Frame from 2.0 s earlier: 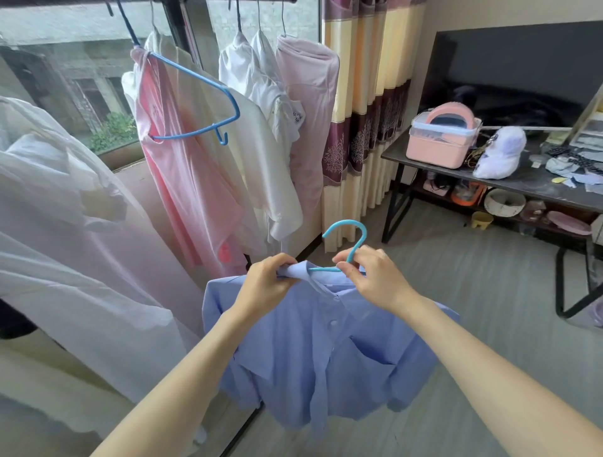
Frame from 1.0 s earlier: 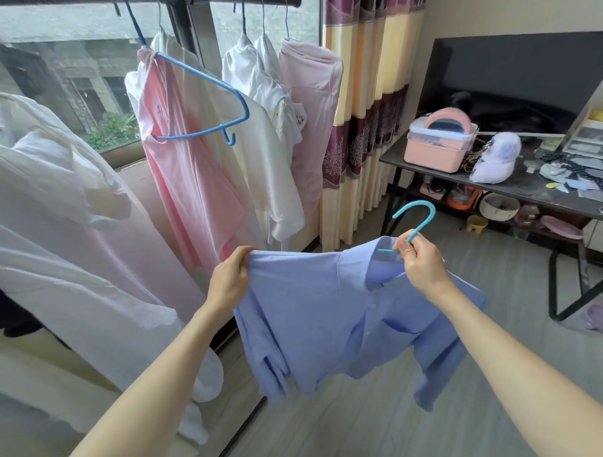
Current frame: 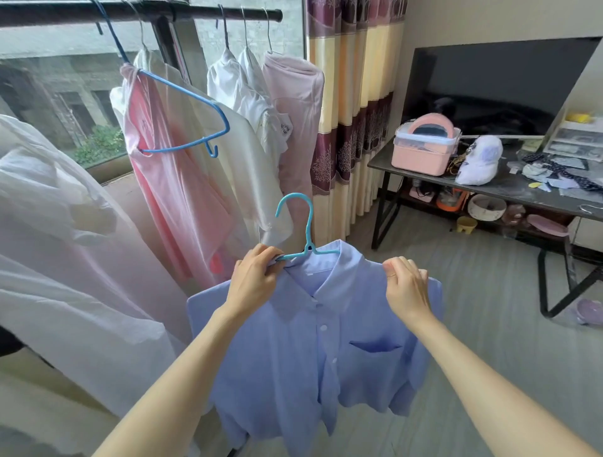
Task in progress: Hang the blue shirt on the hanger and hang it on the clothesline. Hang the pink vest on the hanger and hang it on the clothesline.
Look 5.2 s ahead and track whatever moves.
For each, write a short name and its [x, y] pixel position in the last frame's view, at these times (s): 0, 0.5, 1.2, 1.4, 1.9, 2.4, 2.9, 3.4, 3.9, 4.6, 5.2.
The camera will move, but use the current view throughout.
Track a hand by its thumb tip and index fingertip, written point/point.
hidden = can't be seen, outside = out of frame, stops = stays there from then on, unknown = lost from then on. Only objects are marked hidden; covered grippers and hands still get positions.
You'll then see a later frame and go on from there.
blue button-up shirt: [316, 344] [291, 336] [275, 324] [279, 324] [276, 332] [281, 340] [223, 256] [134, 224] [102, 250] stops
teal plastic hanger: [309, 247] [256, 247] [242, 243] [238, 241] [244, 243] [254, 252] [117, 128] [1, 53] [14, 97] stops
pink vest: [179, 188] [179, 188] [179, 188] [179, 188] [179, 188] [179, 188] [179, 188] [179, 188] [122, 192] [134, 161] [263, 257]
blue plastic hanger: [170, 108] [170, 108] [170, 108] [170, 108] [170, 108] [170, 108] [170, 108] [170, 108] [159, 105] [166, 95] [306, 212]
left hand: [277, 261]/[283, 258] [264, 244]/[268, 254] [247, 240]/[256, 249] [245, 240]/[251, 246] [251, 241]/[259, 245] [268, 253]/[270, 251] [51, 131]/[30, 99] outside outside [82, 141]/[68, 132] [245, 198]/[243, 183]
right hand: [394, 265]/[385, 276] [375, 265]/[369, 273] [320, 262]/[314, 270] [298, 263]/[291, 261] [315, 267]/[313, 263] [278, 263]/[280, 268] [133, 142]/[144, 150] [12, 62]/[14, 69] [56, 77]/[63, 94] [163, 43]/[169, 59] [332, 171]/[326, 202]

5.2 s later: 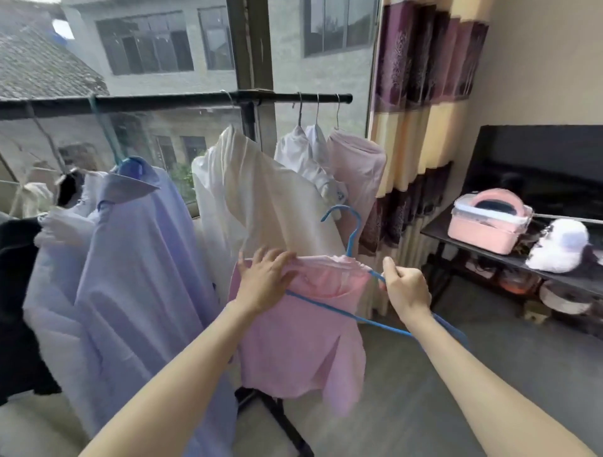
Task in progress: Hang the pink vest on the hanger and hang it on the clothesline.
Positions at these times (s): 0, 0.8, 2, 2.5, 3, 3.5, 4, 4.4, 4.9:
pink vest: [301, 330] [397, 418] [341, 390] [330, 371] [340, 374] [342, 389] [334, 391] [323, 404] [369, 383]
blue plastic hanger: [353, 287] [423, 329] [499, 340] [462, 349] [461, 350] [458, 366] [437, 365] [450, 366] [449, 360]
left hand: [294, 267]/[293, 251] [412, 348]/[408, 355] [359, 346]/[342, 339] [322, 332]/[308, 334] [355, 371]/[316, 371] [326, 345]/[315, 309] [308, 352]/[313, 312] [279, 359]/[280, 364] [325, 334]/[312, 313]
right hand: [389, 255]/[378, 286] [430, 294]/[418, 294] [477, 286]/[490, 297] [457, 294]/[462, 306] [463, 307]/[454, 318] [444, 323]/[444, 343] [420, 327]/[426, 344] [446, 331]/[439, 344] [457, 318]/[446, 333]

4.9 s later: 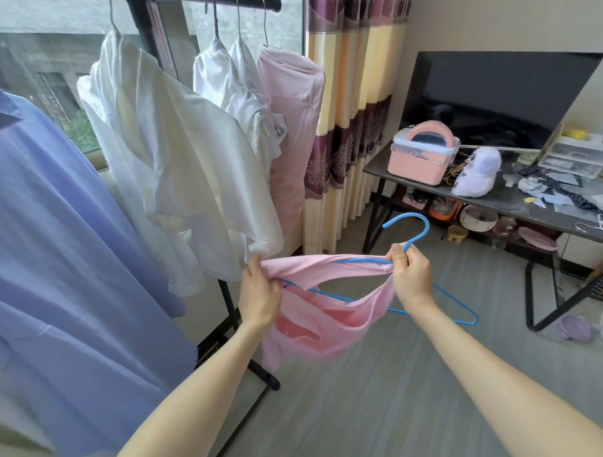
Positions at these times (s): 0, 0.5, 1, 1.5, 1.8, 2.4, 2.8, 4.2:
pink vest: [320, 316] [318, 332] [330, 350] [326, 337] [321, 337] [323, 344] [303, 337] [318, 343]
blue plastic hanger: [391, 283] [383, 277] [371, 278] [365, 281] [358, 280] [340, 271] [319, 274] [344, 277]
left hand: [274, 279]/[258, 260] [250, 271]/[257, 262] [248, 286]/[255, 290] [291, 278]/[295, 275] [289, 271]/[285, 280] [259, 270]/[265, 269] [240, 270]/[245, 270] [252, 275]/[246, 276]
right hand: [398, 244]/[388, 259] [399, 237]/[392, 253] [382, 244]/[377, 257] [372, 245]/[367, 261] [365, 240]/[361, 239] [410, 267]/[394, 255] [395, 283]/[385, 271] [353, 237]/[345, 252]

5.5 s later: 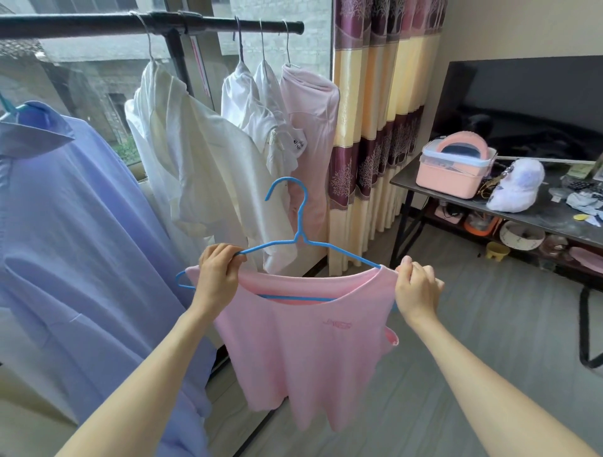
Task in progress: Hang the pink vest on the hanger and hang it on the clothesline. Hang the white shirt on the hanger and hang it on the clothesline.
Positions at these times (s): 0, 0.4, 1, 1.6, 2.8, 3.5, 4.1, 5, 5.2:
pink vest: [303, 344] [288, 337] [242, 303] [125, 214] [150, 232] stops
blue plastic hanger: [300, 267] [290, 264] [207, 223] [112, 148] [81, 136] stops
white shirt: [207, 170] [207, 170] [207, 170] [207, 170] [206, 181] [346, 298] [354, 276] [334, 290] [325, 294]
thin white hanger: [151, 57] [151, 57] [151, 57] [151, 57] [177, 47] [327, 234] [344, 217] stops
left hand: [239, 256]/[243, 259] [227, 256]/[234, 259] [122, 181]/[116, 164] [37, 151]/[18, 120] [143, 139]/[137, 127] [299, 230]/[281, 231] [359, 293]/[348, 280] [284, 240]/[288, 241] [287, 249]/[292, 250]
right hand: [410, 261]/[395, 275] [356, 248]/[349, 245] [210, 197]/[198, 207] [95, 106]/[75, 105] [222, 112]/[217, 124] [357, 244]/[384, 258] [365, 223]/[389, 246] [355, 222]/[379, 250] [329, 243]/[338, 235]

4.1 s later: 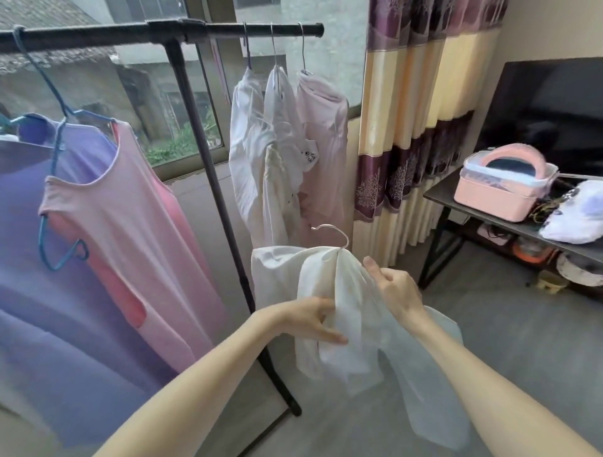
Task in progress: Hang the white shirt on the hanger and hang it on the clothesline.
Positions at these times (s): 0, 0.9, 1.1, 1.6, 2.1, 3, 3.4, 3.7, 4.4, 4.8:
white shirt: [349, 316] [321, 330] [312, 333] [314, 338] [321, 324] [330, 326] [325, 333] [325, 337] [347, 335] [331, 331]
thin white hanger: [344, 247] [341, 248] [345, 250] [345, 268] [351, 256] [354, 261] [367, 259] [361, 259] [382, 253] [364, 269]
left hand: [348, 341]/[343, 319] [275, 266]/[281, 267] [278, 276]/[285, 277] [264, 272]/[266, 267] [230, 251]/[239, 240] [249, 237]/[252, 244] [265, 260]/[266, 265] [256, 263]/[264, 270] [283, 301]/[284, 284] [258, 242]/[261, 253]
right hand: [366, 257]/[392, 288] [348, 260]/[379, 291] [318, 279]/[334, 267] [329, 275]/[337, 269] [336, 266]/[347, 281] [345, 273]/[350, 285] [351, 274]/[350, 279] [348, 280]/[343, 288] [351, 267]/[345, 267] [351, 286]/[356, 294]

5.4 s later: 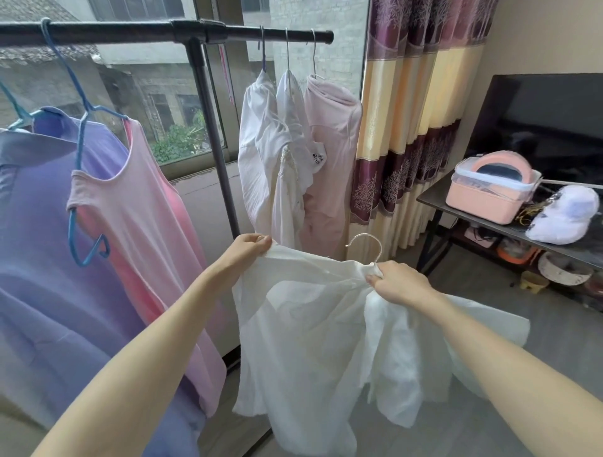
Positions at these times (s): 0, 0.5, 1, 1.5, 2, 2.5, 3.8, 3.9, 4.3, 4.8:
white shirt: [339, 330] [365, 328] [351, 323] [310, 312] [296, 300] [282, 317] [286, 317] [289, 313] [300, 313] [298, 306]
thin white hanger: [375, 262] [380, 248] [371, 243] [340, 221] [325, 209] [312, 230] [303, 263] [302, 245] [303, 236] [315, 221]
left hand: [273, 238]/[270, 253] [318, 275]/[313, 242] [337, 260]/[320, 271] [317, 249]/[301, 263] [311, 237]/[310, 258] [292, 251]/[287, 272] [283, 257]/[263, 263] [281, 241]/[260, 255] [282, 237]/[267, 258] [294, 235]/[264, 255]
right hand: [370, 273]/[381, 283] [364, 264]/[362, 270] [401, 281]/[389, 270] [336, 283]/[367, 266] [318, 260]/[344, 250] [377, 255]/[370, 242] [388, 245]/[380, 242] [391, 250]/[381, 247] [384, 226]/[380, 231] [394, 249]/[384, 241]

